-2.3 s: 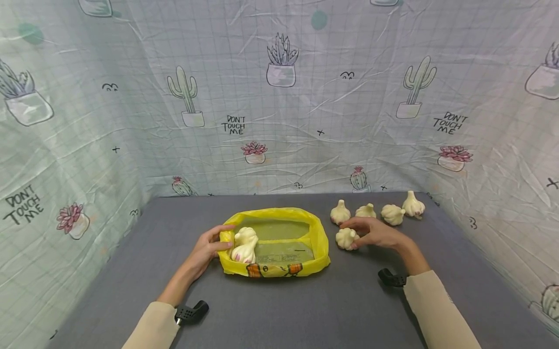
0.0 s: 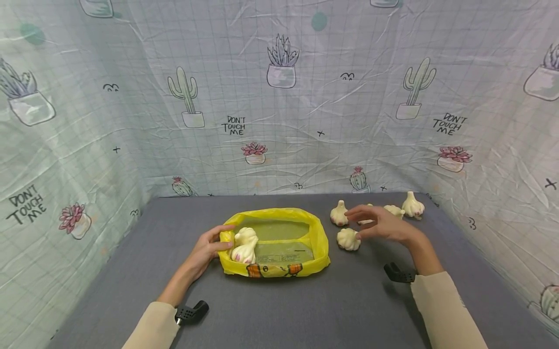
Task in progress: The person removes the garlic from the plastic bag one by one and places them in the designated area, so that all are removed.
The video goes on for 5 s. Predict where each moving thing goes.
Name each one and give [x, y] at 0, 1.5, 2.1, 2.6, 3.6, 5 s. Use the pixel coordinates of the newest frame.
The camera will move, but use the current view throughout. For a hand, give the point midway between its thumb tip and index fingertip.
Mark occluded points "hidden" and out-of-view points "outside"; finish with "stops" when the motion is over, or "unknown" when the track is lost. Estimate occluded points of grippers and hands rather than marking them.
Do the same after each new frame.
right hand: [349, 225] [325, 216] [293, 214] [271, 215] [237, 233] [236, 232]

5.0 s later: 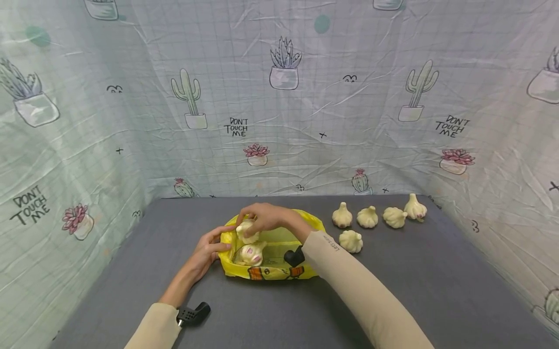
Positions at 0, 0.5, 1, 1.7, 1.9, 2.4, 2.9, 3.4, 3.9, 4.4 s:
white garlic bulb: [248, 232] [249, 227] [257, 222] [281, 226] [290, 229] [304, 231] [316, 231] [330, 225] [348, 219] [363, 219]
right hand: [238, 233] [241, 228] [248, 224] [275, 227] [283, 229] [299, 231] [311, 230] [326, 222] [346, 215] [360, 214]

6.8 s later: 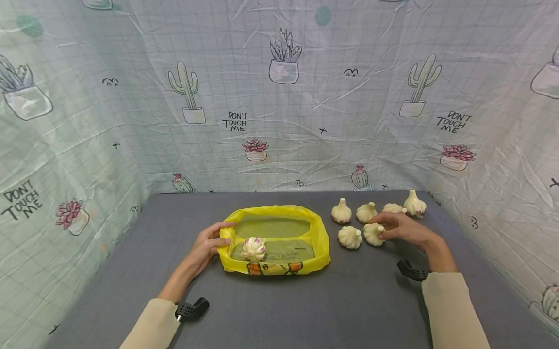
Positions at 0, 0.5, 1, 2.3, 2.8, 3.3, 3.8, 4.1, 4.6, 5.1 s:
right hand: [372, 230] [372, 230] [373, 231] [373, 230] [375, 228] [378, 222] [372, 211] [369, 207] [356, 205] [340, 207]

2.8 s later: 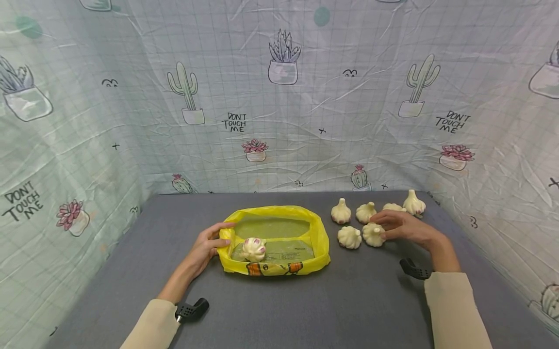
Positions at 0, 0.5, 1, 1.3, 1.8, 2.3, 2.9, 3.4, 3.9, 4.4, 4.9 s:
right hand: [374, 228] [377, 222] [372, 211] [368, 207] [356, 205] [339, 207] [312, 211] [279, 212] [259, 224] [249, 246] [246, 250]

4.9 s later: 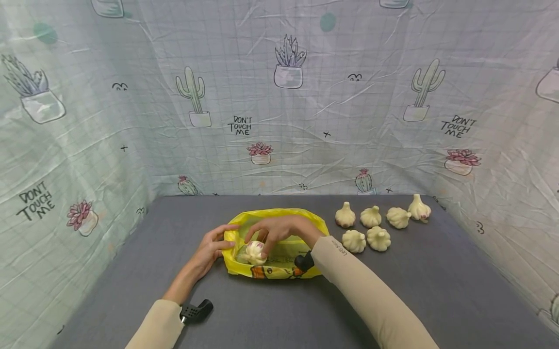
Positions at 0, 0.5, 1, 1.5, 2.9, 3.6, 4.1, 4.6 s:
white garlic bulb with purple streaks: [257, 252] [258, 247] [261, 242] [263, 231] [303, 215] [338, 216] [352, 214] [368, 212]
right hand: [250, 251] [253, 248] [254, 246] [256, 237] [295, 217] [333, 215] [348, 213] [364, 212]

